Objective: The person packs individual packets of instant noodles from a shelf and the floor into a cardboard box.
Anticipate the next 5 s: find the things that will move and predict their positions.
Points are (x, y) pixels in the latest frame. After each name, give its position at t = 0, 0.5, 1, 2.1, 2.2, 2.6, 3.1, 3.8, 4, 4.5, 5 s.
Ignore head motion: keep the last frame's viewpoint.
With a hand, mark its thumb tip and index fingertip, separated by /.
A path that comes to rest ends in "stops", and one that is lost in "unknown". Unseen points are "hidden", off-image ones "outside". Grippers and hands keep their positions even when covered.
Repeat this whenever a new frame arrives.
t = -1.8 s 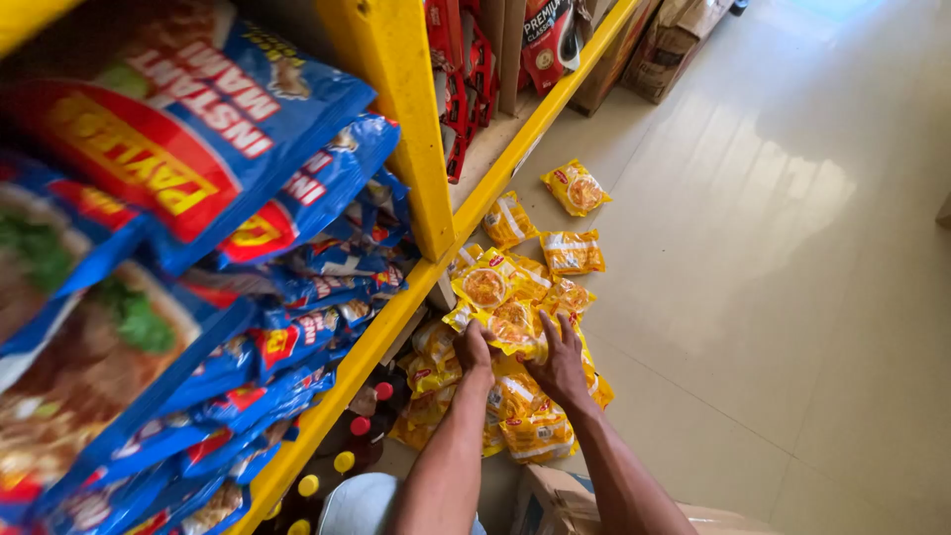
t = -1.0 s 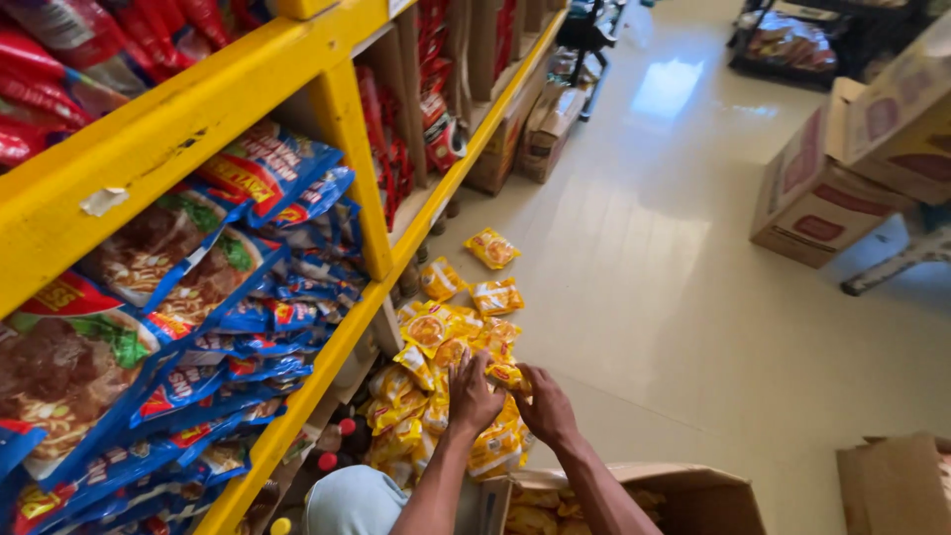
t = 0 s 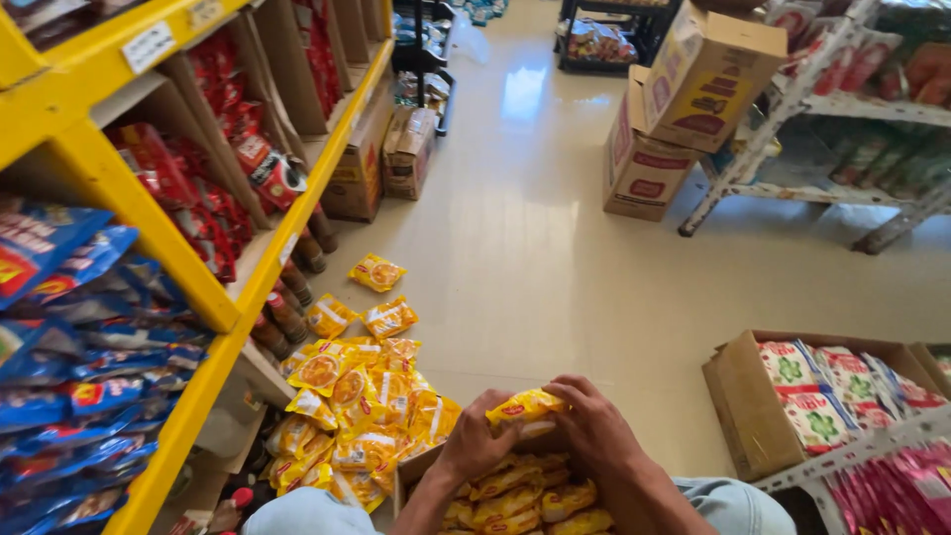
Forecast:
yellow instant noodle packet: (525, 407) (556, 444) (567, 460) (566, 506) (566, 506) (565, 501) hidden hidden hidden hidden hidden
left hand: (519, 421)/(514, 396) (546, 459)/(546, 434) (552, 475)/(555, 451) (558, 501)/(569, 483) (559, 502)/(569, 482) (554, 501)/(555, 480) (499, 463)/(502, 451) (396, 424)/(395, 420) (394, 428)/(391, 425) (389, 416)/(375, 417) (397, 424)/(370, 422)
right hand: (558, 412)/(548, 385) (584, 451)/(574, 428) (594, 450)/(582, 436) (578, 492)/(575, 484) (577, 498)/(576, 492) (575, 487)/(573, 484) (525, 472)/(515, 461) (410, 393)/(401, 387) (392, 383)/(386, 374) (396, 409)/(390, 395) (392, 407)/(389, 406)

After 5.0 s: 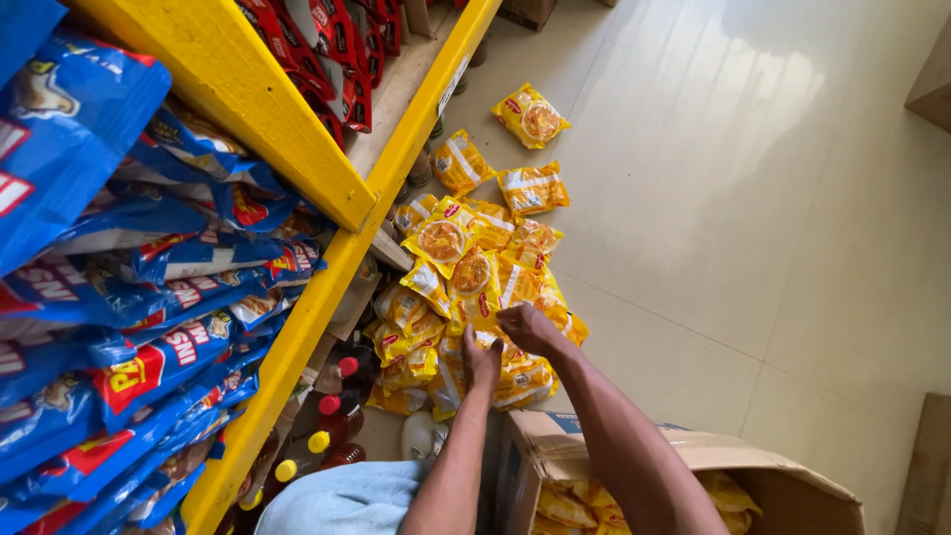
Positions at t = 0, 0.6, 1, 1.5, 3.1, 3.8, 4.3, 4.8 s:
yellow instant noodle packet: (483, 317) (504, 354) (558, 373) (717, 495) hidden hidden hidden hidden
left hand: (501, 339)/(469, 321) (515, 360)/(468, 325) (558, 382)/(555, 360) (709, 493)/(717, 464) unknown
right hand: (503, 325)/(499, 318) (512, 342)/(512, 336) (588, 397)/(570, 354) outside/(768, 486) (717, 474)/(710, 460) (690, 477)/(691, 463) (709, 496)/(703, 473) (759, 508)/(747, 481)

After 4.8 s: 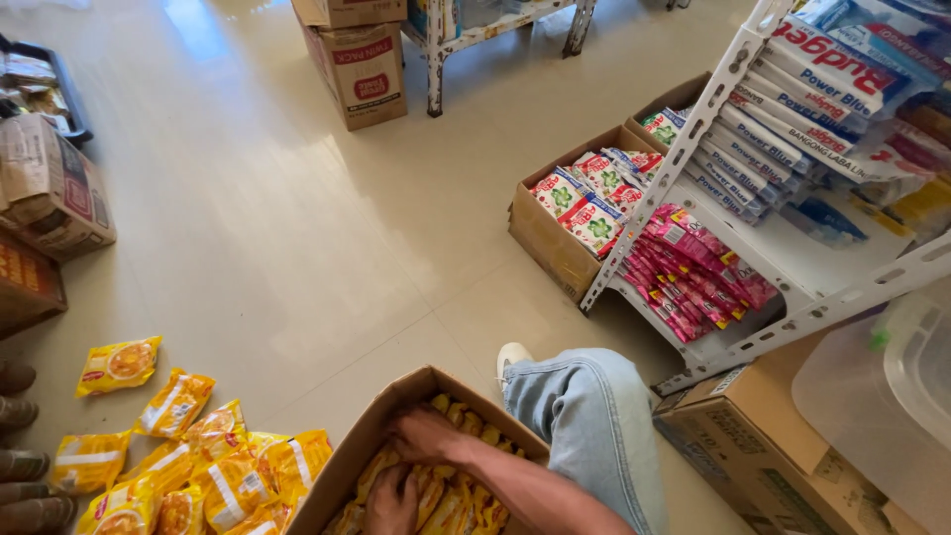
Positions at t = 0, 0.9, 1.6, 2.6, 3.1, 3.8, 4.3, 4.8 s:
left hand: (411, 478)/(404, 462) outside outside outside outside outside outside outside/(368, 499)
right hand: (394, 443)/(380, 438) (335, 516)/(310, 504) outside outside outside outside outside outside/(378, 532)

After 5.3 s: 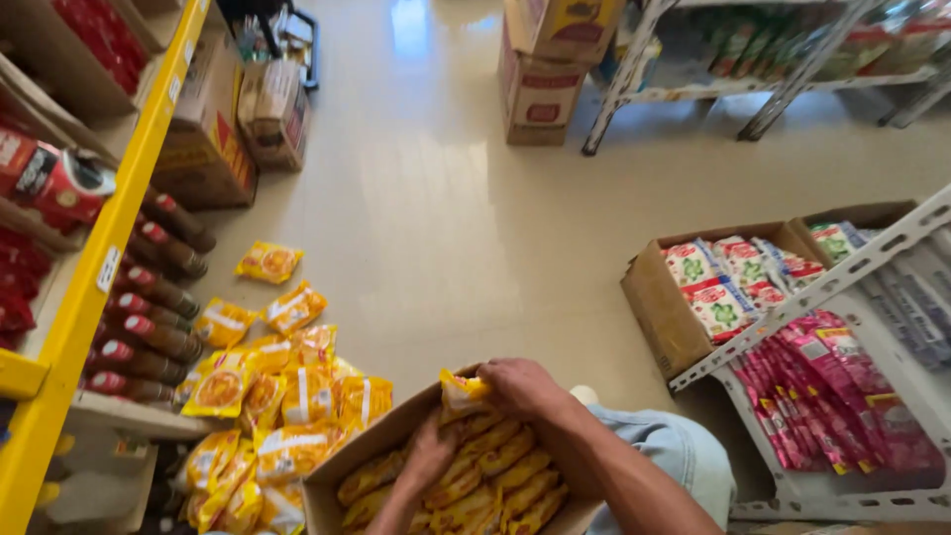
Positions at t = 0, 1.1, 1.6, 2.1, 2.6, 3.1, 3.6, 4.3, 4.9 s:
yellow instant noodle packet: (464, 392) (458, 407) (455, 412) (462, 406) (464, 410) (475, 409) stops
left hand: (459, 424)/(453, 406) (489, 473)/(470, 429) (458, 453)/(452, 439) (436, 448)/(432, 446) (473, 454)/(470, 439) (477, 434)/(484, 414) (443, 449)/(440, 441) (446, 463)/(443, 446) (455, 482)/(448, 467)
right hand: (488, 391)/(486, 381) (485, 410)/(477, 400) (486, 418)/(475, 406) (493, 411)/(476, 399) (495, 413)/(488, 412) (504, 420)/(499, 420) (497, 421)/(487, 412) (471, 467)/(456, 451) (453, 459)/(443, 451)

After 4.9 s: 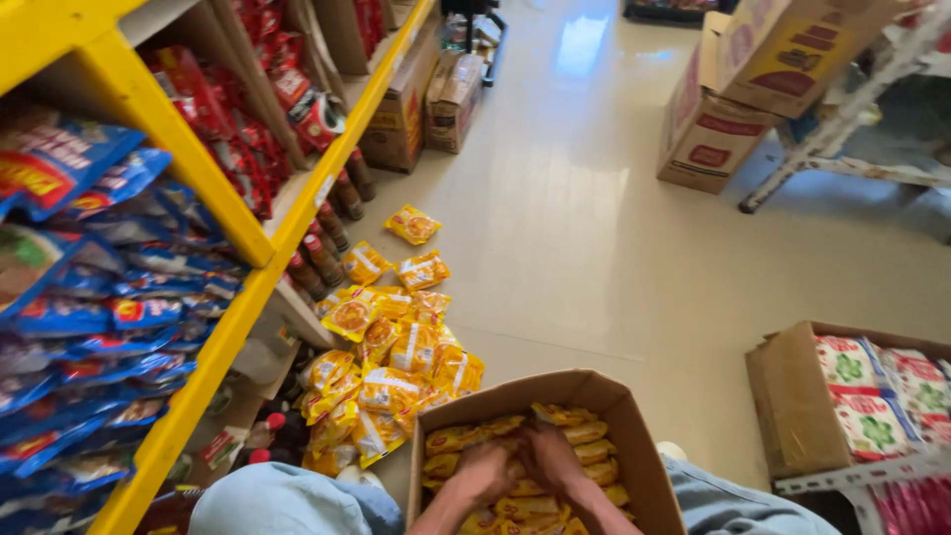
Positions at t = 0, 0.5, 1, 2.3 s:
yellow instant noodle packet: (389, 389) (389, 389) (389, 389) (370, 361)
left hand: (514, 469)/(510, 452) (408, 381)/(409, 382) (378, 375)/(373, 377) (362, 367)/(349, 371)
right hand: (520, 447)/(513, 435) (473, 378)/(464, 368) (367, 338)/(364, 335) (380, 359)/(371, 347)

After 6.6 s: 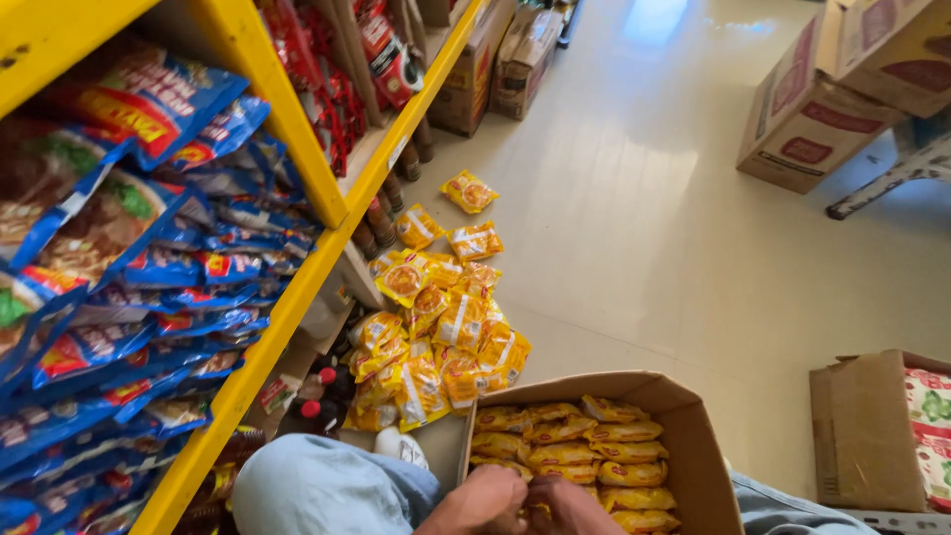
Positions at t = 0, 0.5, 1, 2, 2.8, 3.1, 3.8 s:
yellow instant noodle packet: (468, 379) (468, 379) (468, 379) (468, 379) (468, 366) (467, 343) (462, 297)
left hand: (526, 513)/(516, 508) (523, 511)/(516, 501) (529, 476)/(519, 471) (456, 365)/(448, 361) (458, 364)/(455, 362) (445, 330)/(446, 339) (457, 297)/(457, 287)

